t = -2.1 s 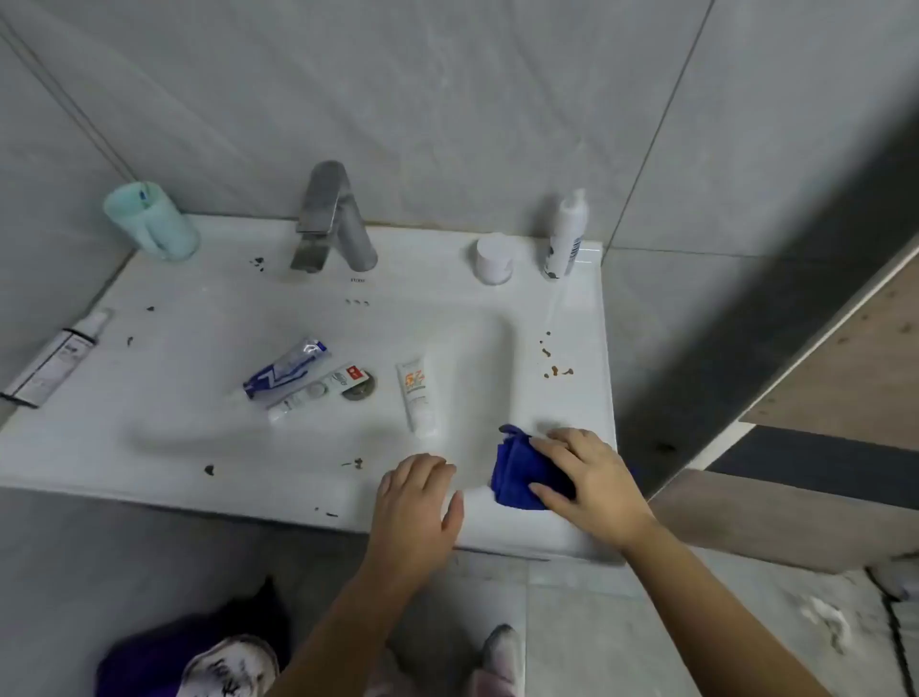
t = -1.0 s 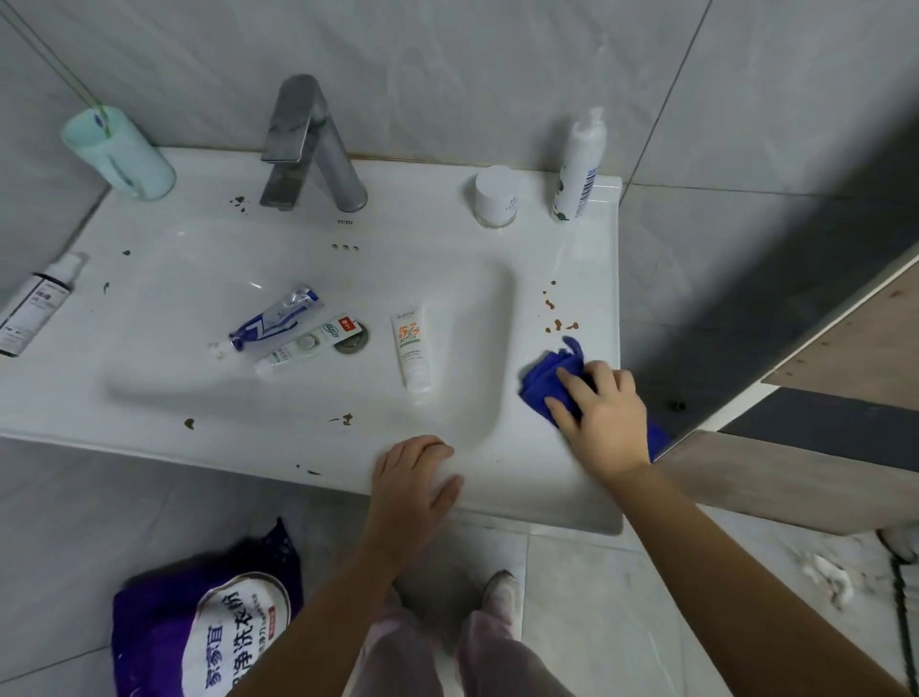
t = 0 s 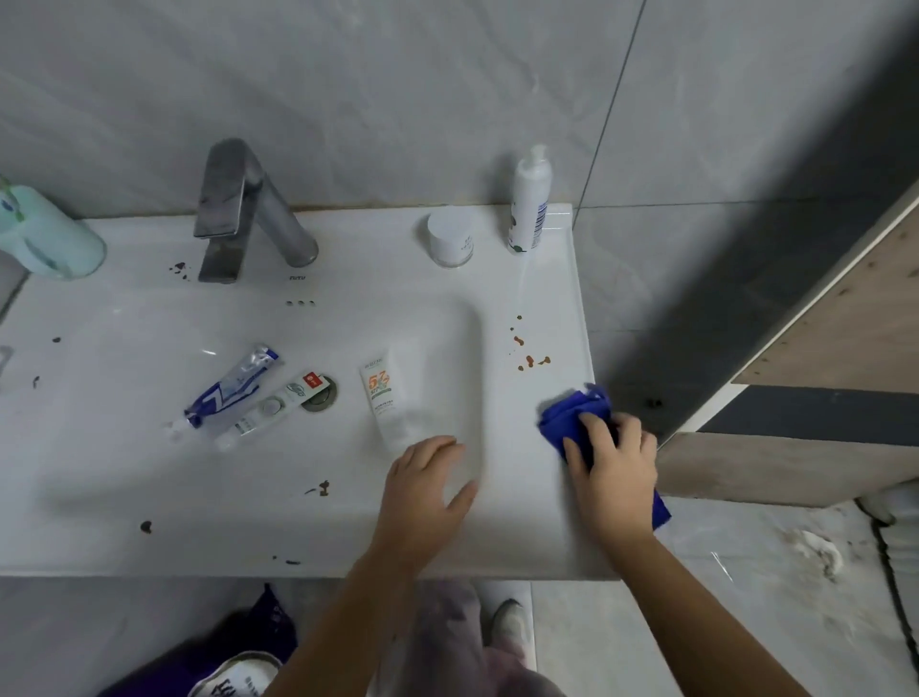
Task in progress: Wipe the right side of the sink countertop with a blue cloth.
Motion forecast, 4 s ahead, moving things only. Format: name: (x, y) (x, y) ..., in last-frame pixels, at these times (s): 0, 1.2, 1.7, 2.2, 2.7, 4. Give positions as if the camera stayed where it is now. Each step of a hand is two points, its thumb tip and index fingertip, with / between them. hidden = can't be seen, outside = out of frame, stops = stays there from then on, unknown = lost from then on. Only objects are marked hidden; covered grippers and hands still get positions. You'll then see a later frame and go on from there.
blue cloth: (577, 423) (496, 354) (501, 405) (490, 425) (522, 349) (532, 426)
left hand: (475, 479)/(464, 453) (498, 472)/(482, 451) (497, 470)/(481, 454) (455, 510)/(438, 511) (456, 510)/(438, 513) (447, 534)/(440, 510)
right hand: (572, 444)/(588, 421) (499, 367)/(499, 349) (507, 417)/(499, 399) (494, 432)/(490, 411) (516, 361)/(523, 339) (529, 444)/(539, 421)

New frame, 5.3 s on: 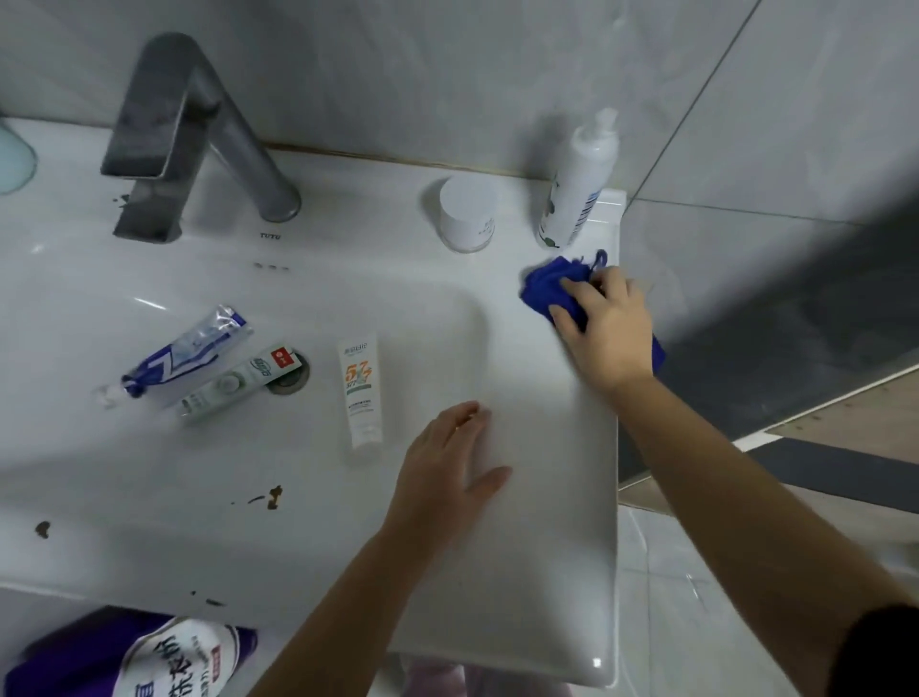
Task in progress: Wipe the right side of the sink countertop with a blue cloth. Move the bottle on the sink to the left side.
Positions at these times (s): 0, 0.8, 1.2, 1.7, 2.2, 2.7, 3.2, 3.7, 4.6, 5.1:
blue cloth: (560, 290) (614, 304) (668, 260) (474, 309) outside outside outside (322, 348) (567, 252) (305, 315)
tall white spray bottle with blue lettering: (579, 181) (579, 181) (576, 164) (348, 325) outside outside outside outside stops
small white round jar: (467, 214) (467, 214) (467, 214) (467, 214) (467, 214) (467, 214) (467, 214) (467, 214) (461, 214) (170, 350)
left hand: (508, 462)/(484, 410) (566, 250)/(521, 201) (615, 183)/(576, 158) (387, 347)/(328, 293) outside outside outside (92, 321)/(56, 277) (487, 220)/(445, 182) (189, 361)/(119, 318)
right hand: (555, 303)/(569, 284) (608, 321)/(621, 291) (663, 272)/(680, 246) (471, 329)/(479, 291) outside outside outside (318, 366)/(320, 333) (565, 265)/(575, 236) (303, 333)/(302, 300)

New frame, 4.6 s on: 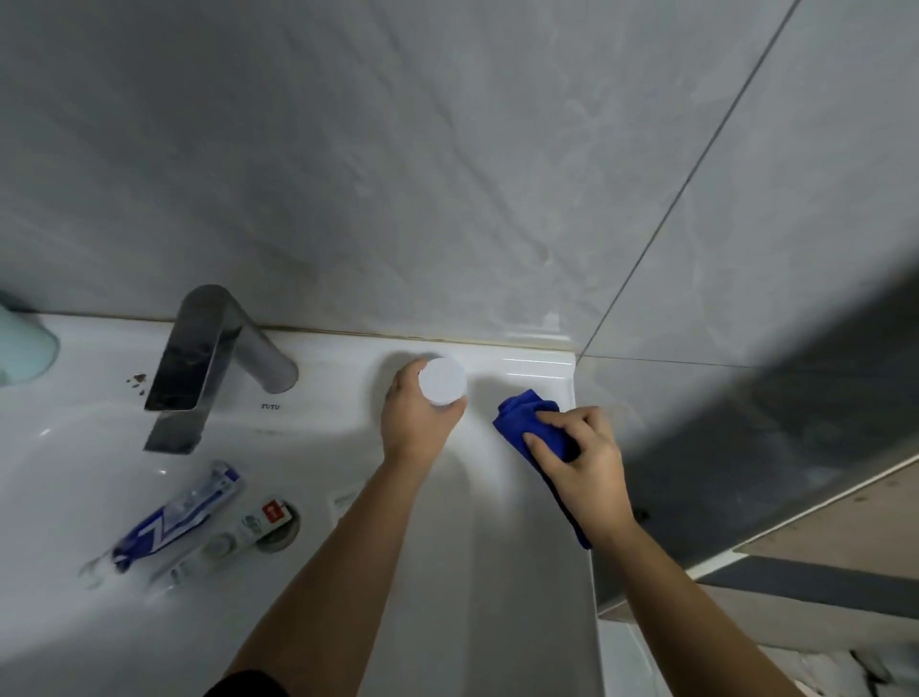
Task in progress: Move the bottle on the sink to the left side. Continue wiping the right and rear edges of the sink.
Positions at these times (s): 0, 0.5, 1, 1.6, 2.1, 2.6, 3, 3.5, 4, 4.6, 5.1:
blue cloth: (531, 428) (310, 507) (75, 549) (74, 540) (222, 571) (541, 657) (522, 563) (494, 630) outside outside (520, 634)
small white round jar: (441, 382) (181, 543) outside outside stops
left hand: (464, 392)/(426, 360) (202, 558)/(140, 521) outside outside (37, 599)/(23, 565) (456, 666)/(455, 592) (482, 665)/(471, 583) outside/(418, 648) outside outside (454, 675)/(440, 629)
right hand: (530, 440)/(536, 414) (308, 523)/(308, 494) (74, 562)/(71, 534) (68, 553)/(72, 524) (221, 591)/(218, 564) (527, 684)/(550, 658) (516, 581)/(529, 554) (498, 656)/(497, 628) outside outside (524, 662)/(531, 626)

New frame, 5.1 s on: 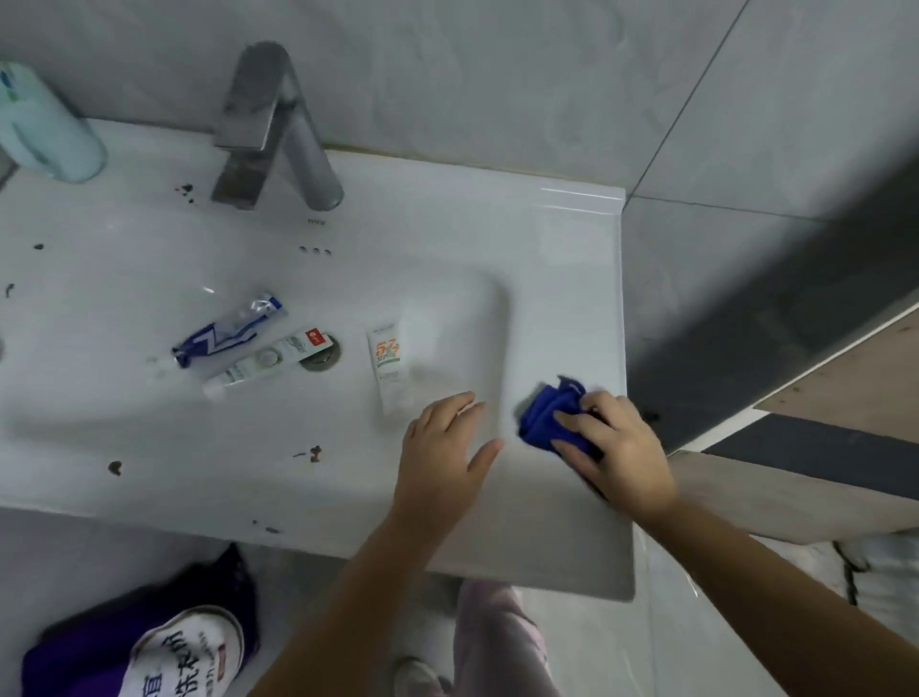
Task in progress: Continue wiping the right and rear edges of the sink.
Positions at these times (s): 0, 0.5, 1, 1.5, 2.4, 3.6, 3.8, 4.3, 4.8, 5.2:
blue cloth: (554, 418) (561, 259) (544, 188) (410, 169) (377, 216) (510, 210) (528, 231) (548, 212) (581, 235) (589, 225)
left hand: (495, 434)/(479, 411) (527, 291)/(501, 274) (482, 267)/(453, 244) (406, 275)/(390, 259) (360, 282)/(344, 271) (405, 259)/(388, 241) (414, 250)/(395, 239) (502, 264)/(496, 248) (510, 267)/(497, 249) (509, 269)/(496, 250)
right hand: (558, 436)/(564, 416) (568, 264)/(573, 259) (541, 193)/(551, 183) (411, 172)/(416, 161) (375, 226)/(372, 206) (504, 213)/(515, 203) (520, 238)/(533, 232) (544, 221)/(555, 212) (577, 247)/(589, 233) (583, 235)/(595, 223)

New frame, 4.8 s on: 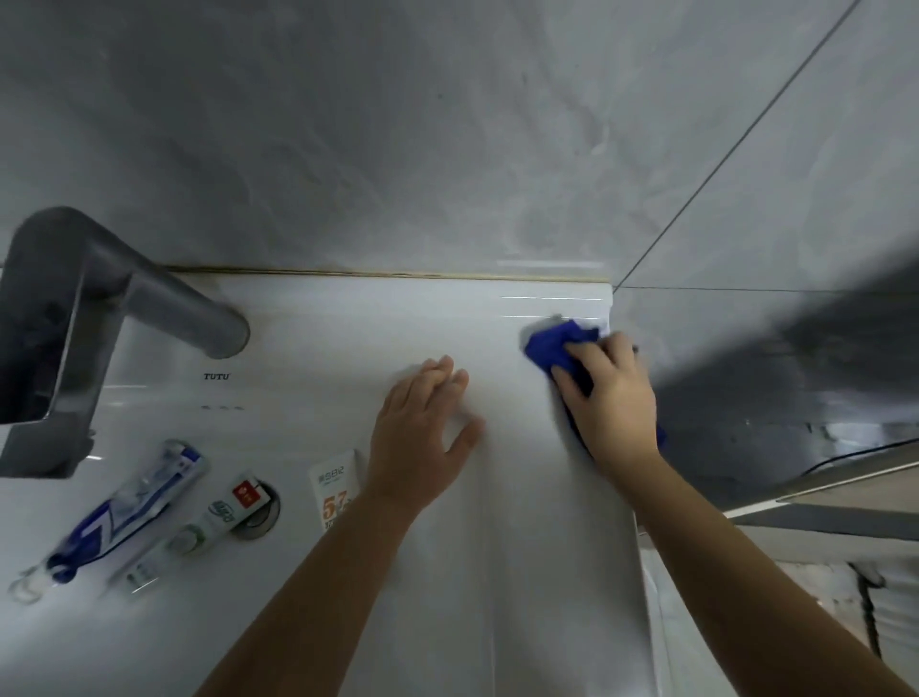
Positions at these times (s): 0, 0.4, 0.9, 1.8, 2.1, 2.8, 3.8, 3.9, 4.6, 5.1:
blue cloth: (561, 351) (571, 336) (568, 286) (554, 320) (517, 411) (536, 509) outside outside outside outside
left hand: (476, 413)/(458, 377) (476, 415)/(457, 378) (472, 416)/(457, 375) (465, 461)/(441, 419) (441, 524)/(415, 489) (477, 650)/(455, 590) outside outside outside outside
right hand: (559, 367)/(571, 346) (565, 351)/(577, 332) (566, 294)/(577, 279) (558, 325)/(570, 309) (511, 426)/(517, 403) (536, 536)/(541, 504) outside outside outside outside

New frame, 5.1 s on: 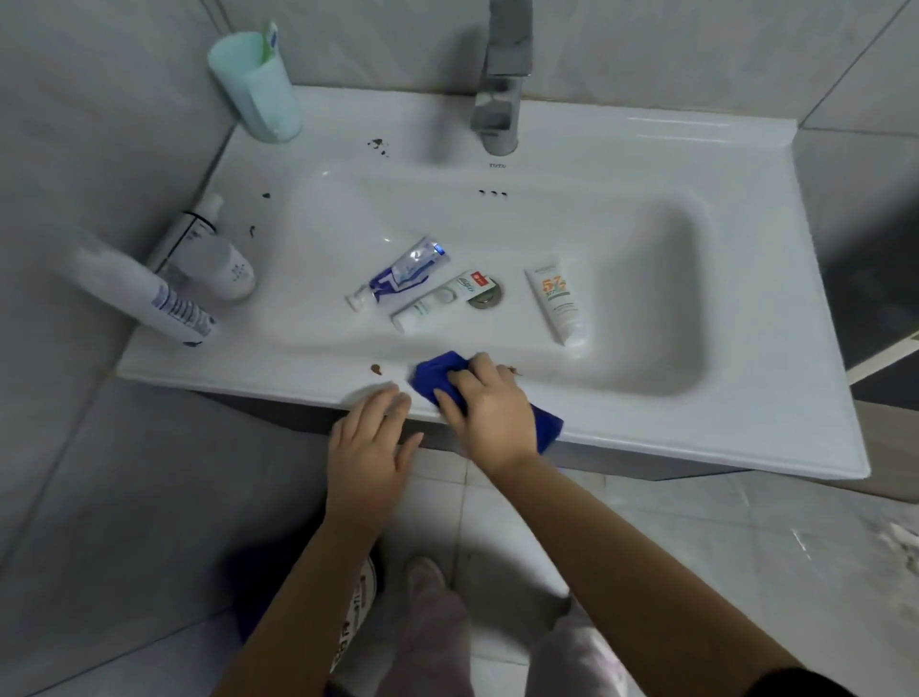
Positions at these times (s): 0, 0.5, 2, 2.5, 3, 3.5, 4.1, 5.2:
blue cloth: (447, 382) (453, 383) (373, 365) (489, 384) (474, 393) (473, 397) (315, 368) (248, 386)
left hand: (416, 429)/(404, 402) (408, 423)/(404, 400) (315, 424)/(299, 394) (435, 444)/(430, 410) (378, 439)/(370, 407) (345, 430)/(333, 402) (268, 433)/(264, 420) (211, 474)/(200, 452)
right hand: (446, 385)/(457, 381) (450, 389)/(465, 386) (364, 368)/(383, 368) (483, 391)/(498, 389) (467, 399)/(480, 403) (469, 404)/(478, 383) (314, 375)/(329, 358) (255, 410)/(258, 390)

